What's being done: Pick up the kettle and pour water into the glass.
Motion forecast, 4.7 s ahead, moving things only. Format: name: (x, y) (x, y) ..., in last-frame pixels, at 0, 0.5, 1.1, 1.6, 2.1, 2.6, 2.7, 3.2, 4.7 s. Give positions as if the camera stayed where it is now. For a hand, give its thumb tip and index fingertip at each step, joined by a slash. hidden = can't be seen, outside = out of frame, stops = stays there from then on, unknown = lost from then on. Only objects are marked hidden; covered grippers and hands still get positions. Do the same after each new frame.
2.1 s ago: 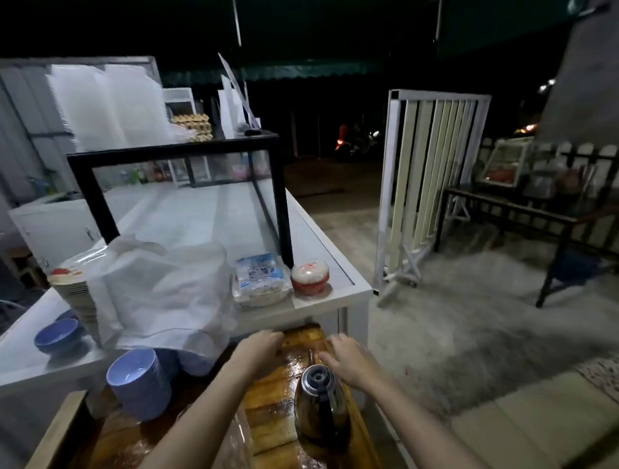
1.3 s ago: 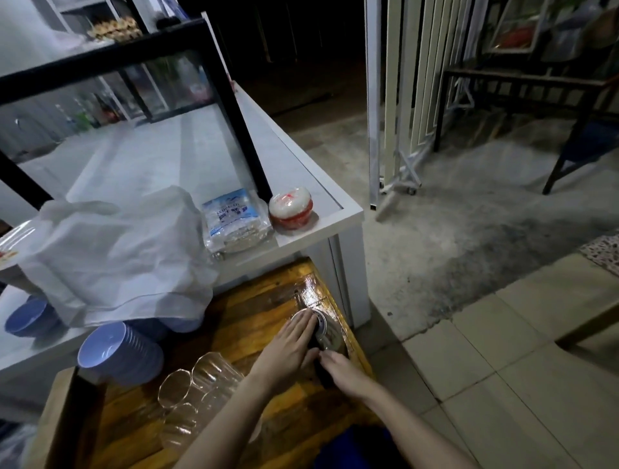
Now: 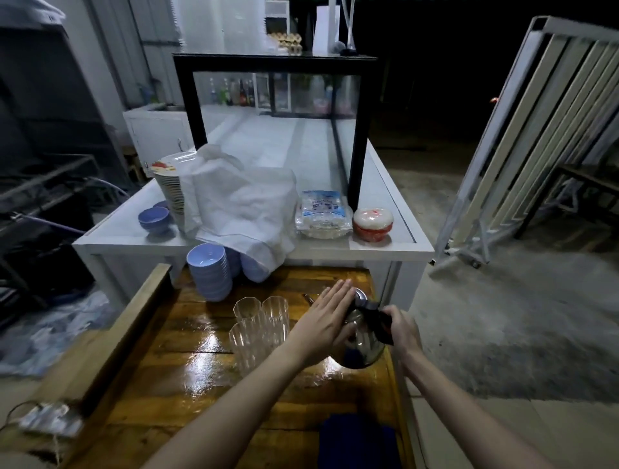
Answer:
steel kettle with black handle: (358, 334) (341, 343) (346, 334) (345, 329) (345, 320) (347, 322) (347, 323) (347, 326) (316, 318)
left hand: (356, 321)/(353, 285) (329, 339)/(320, 299) (328, 333)/(312, 295) (323, 328)/(309, 294) (319, 324)/(303, 292) (321, 325)/(305, 294) (321, 326)/(306, 294) (323, 323)/(310, 291) (282, 312)/(272, 279)
right hand: (384, 306)/(373, 317) (353, 306)/(349, 327) (348, 293)/(354, 315) (342, 287)/(349, 309) (336, 281)/(341, 303) (337, 284)/(346, 305) (339, 285)/(347, 307) (345, 286)/(352, 308) (308, 273)/(314, 295)

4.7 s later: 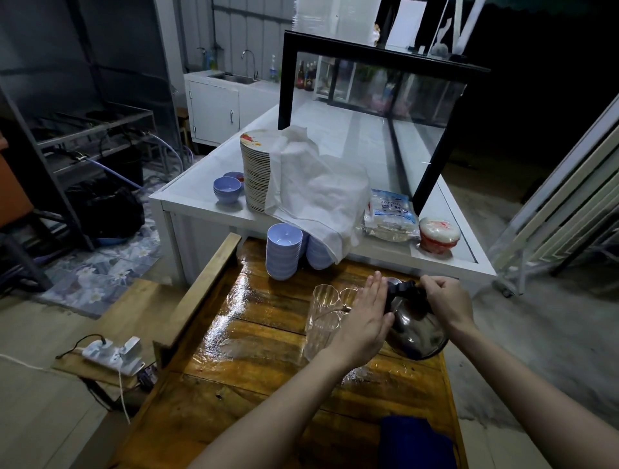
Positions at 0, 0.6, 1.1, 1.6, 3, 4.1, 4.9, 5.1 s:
steel kettle with black handle: (414, 322) (413, 322) (410, 319) (410, 318) (427, 324) (426, 288) (424, 284) (427, 283)
left hand: (392, 311)/(383, 276) (388, 315)/(375, 279) (383, 314)/(370, 278) (383, 313)/(370, 277) (420, 295)/(412, 271) (405, 287)/(385, 261) stops
right hand: (422, 279)/(428, 301) (414, 278)/(418, 301) (407, 273)/(410, 296) (409, 274)/(414, 297) (450, 290)/(445, 299) (417, 251)/(417, 269) (414, 246)/(414, 263) (415, 246)/(416, 262)

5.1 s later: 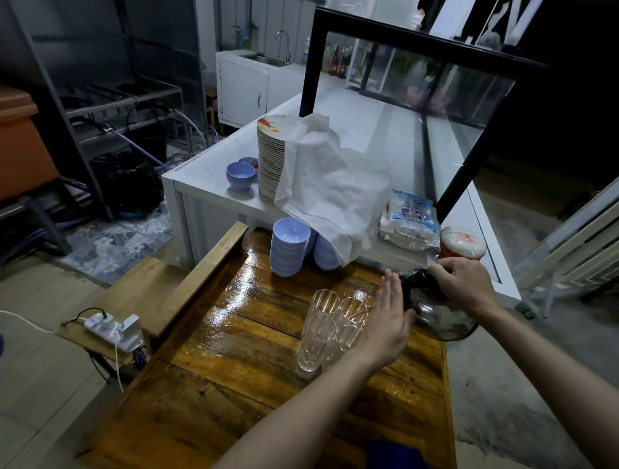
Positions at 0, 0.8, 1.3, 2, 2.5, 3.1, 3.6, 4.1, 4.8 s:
steel kettle with black handle: (439, 308) (446, 332) (425, 315) (404, 295) (398, 289) (398, 284) (393, 278) (380, 275) (390, 282)
left hand: (413, 307)/(392, 273) (437, 310)/(423, 276) (413, 294)/(398, 262) (380, 292)/(358, 261) (376, 290)/(352, 258) (375, 288)/(349, 257) (369, 287)/(341, 257) (361, 287)/(331, 258) (373, 287)/(350, 253)
right hand: (430, 263)/(430, 281) (465, 293)/(465, 317) (440, 270)/(440, 293) (395, 251)/(396, 270) (385, 246)/(390, 265) (380, 240)/(386, 258) (370, 239)/(384, 254) (357, 240)/(371, 255) (385, 242)/(390, 263)

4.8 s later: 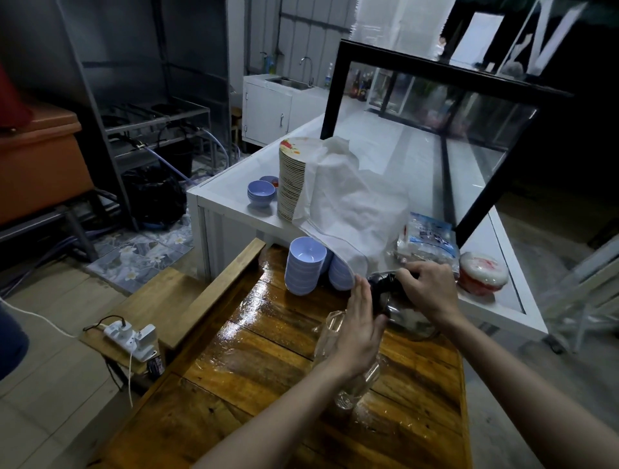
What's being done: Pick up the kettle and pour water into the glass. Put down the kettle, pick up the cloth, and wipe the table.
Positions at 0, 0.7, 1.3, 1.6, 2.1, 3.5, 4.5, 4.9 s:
steel kettle with black handle: (406, 308) (457, 379) (440, 380) (442, 381) (436, 371) stops
blue cloth: outside outside outside outside outside (245, 446) (274, 343) (278, 323)
left hand: (389, 313)/(367, 277) (468, 365)/(466, 332) (465, 376)/(467, 348) (463, 378)/(467, 351) outside (180, 407)/(187, 372) (210, 356)/(211, 334) (210, 356)/(211, 335)
right hand: (402, 267)/(407, 289) (497, 360)/(482, 371) (484, 379)/(471, 381) (475, 387)/(472, 392) outside (214, 464)/(231, 416) (253, 338)/(280, 321) (258, 321)/(279, 304)

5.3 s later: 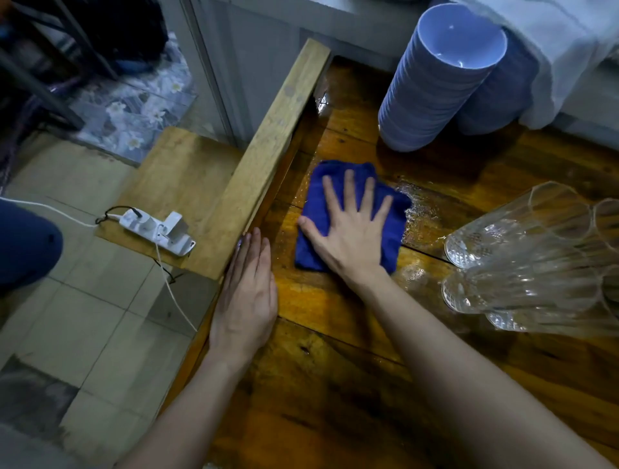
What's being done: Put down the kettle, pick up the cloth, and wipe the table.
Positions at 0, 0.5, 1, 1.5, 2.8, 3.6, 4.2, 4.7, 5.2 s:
blue cloth: (351, 219) (329, 274) (406, 334) (360, 235) outside (395, 433) (317, 257) (352, 330) outside
left hand: (268, 272)/(264, 237) (266, 272)/(263, 237) (281, 276)/(276, 240) (282, 272)/(275, 236) (349, 392)/(338, 349) (294, 384)/(270, 343) (294, 376)/(269, 341) (296, 378)/(269, 340) (337, 387)/(315, 341)
right hand: (301, 217)/(329, 178) (280, 273)/(295, 227) (355, 322)/(373, 272) (320, 227)/(345, 189) (462, 462)/(487, 402) (332, 409)/(318, 358) (275, 241)/(278, 203) (304, 312)/(310, 264) (362, 467)/(364, 398)

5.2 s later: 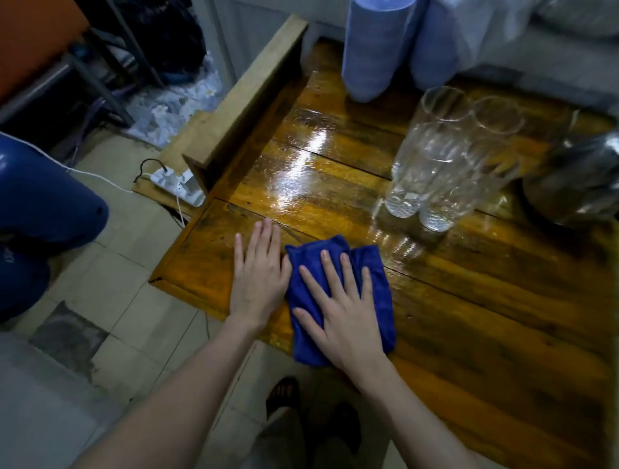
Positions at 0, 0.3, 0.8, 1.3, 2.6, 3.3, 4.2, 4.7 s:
blue cloth: (339, 300) (408, 324) (520, 362) (520, 288) (459, 362) (326, 301) (307, 151) (305, 236)
left hand: (287, 255)/(276, 227) (352, 294)/(353, 265) (384, 286)/(381, 251) (386, 284)/(383, 248) (383, 287)/(382, 254) (259, 234)/(264, 202) (243, 209)/(243, 180) (244, 208)/(242, 180)
right hand: (298, 307)/(308, 265) (372, 326)/(387, 284) (473, 345)/(507, 309) (474, 267)/(505, 238) (412, 354)/(442, 310) (281, 296)/(304, 254) (270, 144)/(295, 123) (271, 239)/(293, 205)

